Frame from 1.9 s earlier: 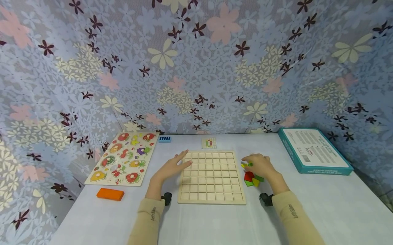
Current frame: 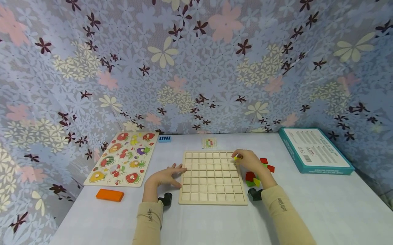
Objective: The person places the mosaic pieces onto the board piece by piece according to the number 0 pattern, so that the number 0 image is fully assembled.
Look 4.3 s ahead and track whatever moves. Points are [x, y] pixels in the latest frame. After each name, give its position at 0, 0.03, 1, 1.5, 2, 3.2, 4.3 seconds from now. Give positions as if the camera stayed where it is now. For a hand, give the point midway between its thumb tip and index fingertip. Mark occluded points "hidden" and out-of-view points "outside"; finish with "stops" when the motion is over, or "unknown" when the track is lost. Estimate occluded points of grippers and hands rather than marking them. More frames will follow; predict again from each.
yellow mosaic piece: [236, 159] [235, 159] [210, 161] [204, 161] stops
right hand: [238, 158] [237, 158] [214, 158] [209, 158] [207, 158] [209, 158] [220, 157]

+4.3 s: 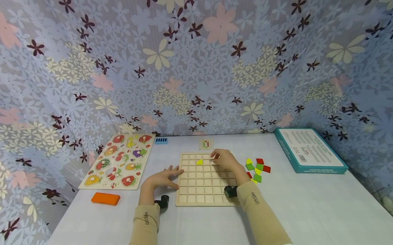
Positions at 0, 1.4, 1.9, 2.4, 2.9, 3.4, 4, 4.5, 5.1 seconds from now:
yellow mosaic piece: [249, 161] hidden hidden hidden [250, 160] [248, 161] [245, 159] [241, 161] [233, 162]
right hand: [217, 159] [236, 158] [242, 159] [249, 159] [253, 160] [253, 162] [250, 159] [246, 159] [236, 159]

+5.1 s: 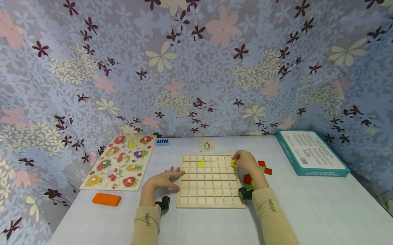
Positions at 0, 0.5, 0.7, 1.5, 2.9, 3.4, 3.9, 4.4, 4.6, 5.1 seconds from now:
yellow mosaic piece: [234, 164] [229, 164] [226, 164] [218, 163] [214, 164] stops
right hand: [238, 161] [233, 161] [230, 161] [222, 160] [219, 162] [222, 161] [228, 162] [234, 161] [236, 161] [245, 161]

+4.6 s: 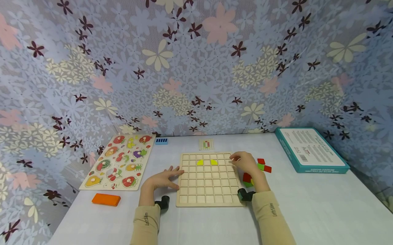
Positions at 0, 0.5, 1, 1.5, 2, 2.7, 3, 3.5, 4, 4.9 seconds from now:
red square mosaic piece: [261, 161] [261, 161] [261, 161] [261, 161] [261, 162] [263, 163] [260, 161] [252, 159] [243, 158] [224, 157]
right hand: [236, 160] [245, 160] [253, 159] [260, 160] [263, 162] [266, 161] [262, 157] [253, 154] [246, 154] [228, 155]

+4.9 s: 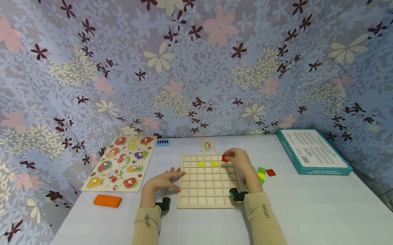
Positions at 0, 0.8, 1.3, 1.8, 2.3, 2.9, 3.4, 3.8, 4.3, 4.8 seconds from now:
red square mosaic piece: [225, 159] [214, 162] [210, 162] stops
right hand: [229, 156] [219, 159] [215, 159] [214, 160] [217, 161] [217, 159] [222, 161] [231, 162] [241, 164] [248, 171]

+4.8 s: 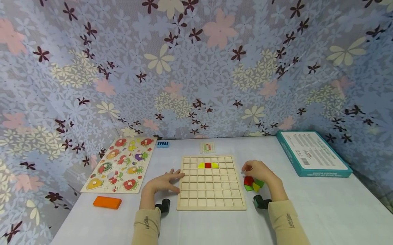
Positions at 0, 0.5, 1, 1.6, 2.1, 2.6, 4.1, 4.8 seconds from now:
red square mosaic piece: [248, 180] [248, 178] [249, 173] [249, 168] [245, 167] [239, 168] [219, 169] [216, 171]
right hand: [248, 173] [249, 178] [248, 175] [248, 170] [246, 167] [242, 165] [223, 166] [221, 167]

